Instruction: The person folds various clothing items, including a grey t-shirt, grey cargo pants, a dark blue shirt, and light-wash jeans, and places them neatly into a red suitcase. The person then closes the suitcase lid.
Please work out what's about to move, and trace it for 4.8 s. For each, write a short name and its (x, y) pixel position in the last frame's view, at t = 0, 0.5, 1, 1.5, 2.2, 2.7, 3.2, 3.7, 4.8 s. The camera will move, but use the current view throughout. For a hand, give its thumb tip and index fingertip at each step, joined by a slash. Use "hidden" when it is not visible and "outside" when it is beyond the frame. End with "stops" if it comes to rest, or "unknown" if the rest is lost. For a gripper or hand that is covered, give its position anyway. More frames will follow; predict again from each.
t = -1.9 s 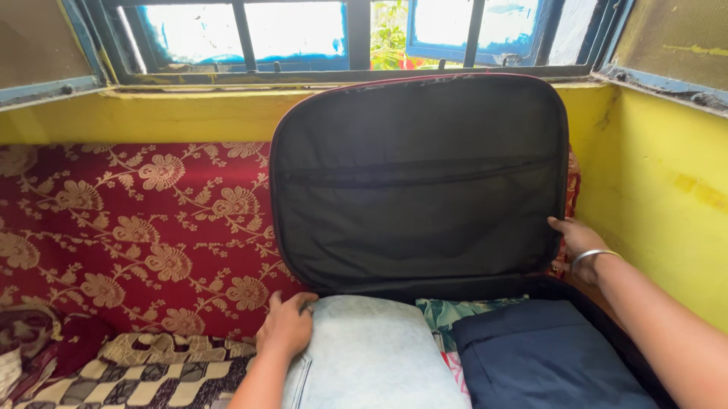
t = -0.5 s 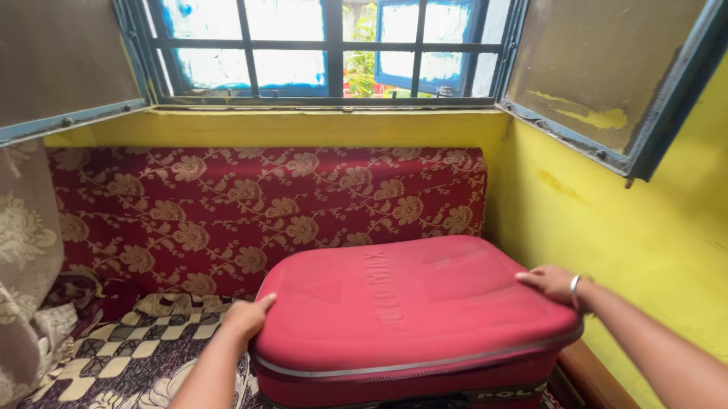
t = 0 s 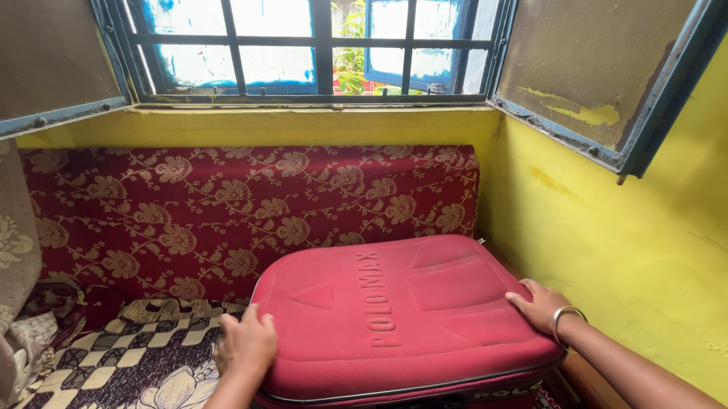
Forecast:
red suitcase lid: (400, 309) (399, 303) (397, 304) (392, 300) (393, 300) (391, 302) (392, 302) (395, 300) (390, 292)
left hand: (270, 316)/(252, 308) (277, 330)/(247, 332) (280, 333)/(247, 332) (277, 324)/(245, 325) (302, 310)/(274, 296) (334, 285)/(311, 267) (331, 281)/(312, 263) (321, 306)/(296, 286) (262, 308)/(253, 302)
right hand: (509, 295)/(524, 282) (527, 308)/(540, 302) (527, 312)/(538, 304) (518, 299)/(530, 301) (505, 295)/(519, 285) (477, 251)/(481, 242) (480, 251)/(484, 254) (520, 287)/(532, 300) (452, 358)/(464, 351)

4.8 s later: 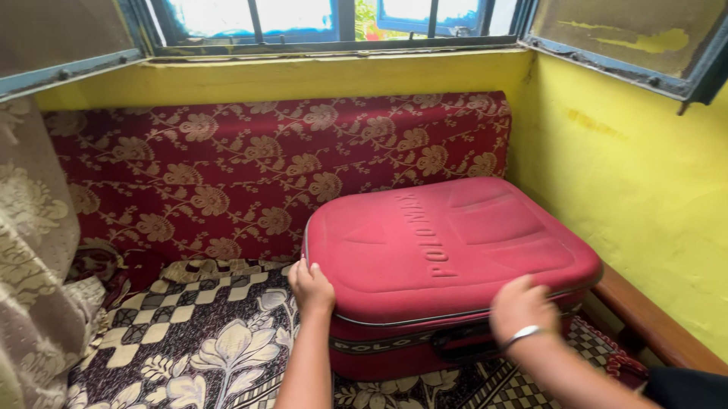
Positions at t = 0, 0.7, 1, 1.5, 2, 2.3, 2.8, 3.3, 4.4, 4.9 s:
red suitcase lid: (444, 241) (440, 239) (442, 235) (432, 241) (430, 251) (445, 245) (448, 249) (440, 246) (453, 243) (452, 238)
left hand: (313, 263)/(302, 258) (295, 273)/(310, 261) (265, 283)/(310, 270) (316, 257)/(304, 261) (335, 248)/(298, 247) (341, 247)/(301, 245) (371, 246)/(342, 230) (384, 253)/(349, 235) (365, 254)/(336, 235) (430, 317)/(432, 268)
right hand: (513, 300)/(524, 293) (345, 322)/(345, 320) (307, 295)/(311, 289) (301, 232)/(302, 221) (366, 190)/(381, 190) (414, 195)/(418, 183) (495, 206)/(511, 187) (516, 244)/(526, 212) (560, 244)/(558, 242) (514, 286)/(514, 255)

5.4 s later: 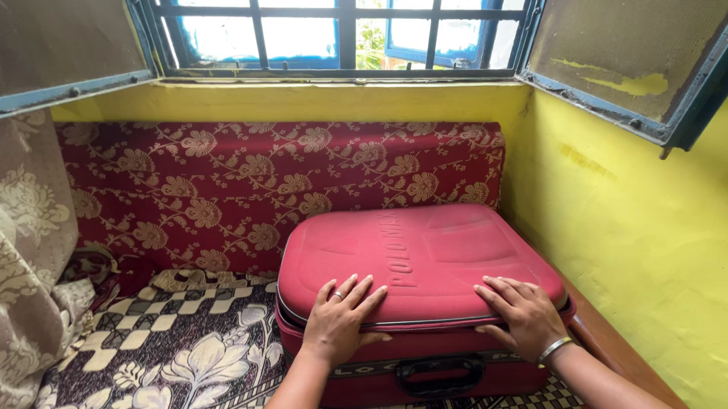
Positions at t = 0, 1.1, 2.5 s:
left hand: (390, 339)/(382, 286) (391, 355)/(380, 283) (400, 310)/(387, 279)
right hand: (479, 327)/(479, 283) (484, 350)/(479, 286) (450, 329)/(450, 290)

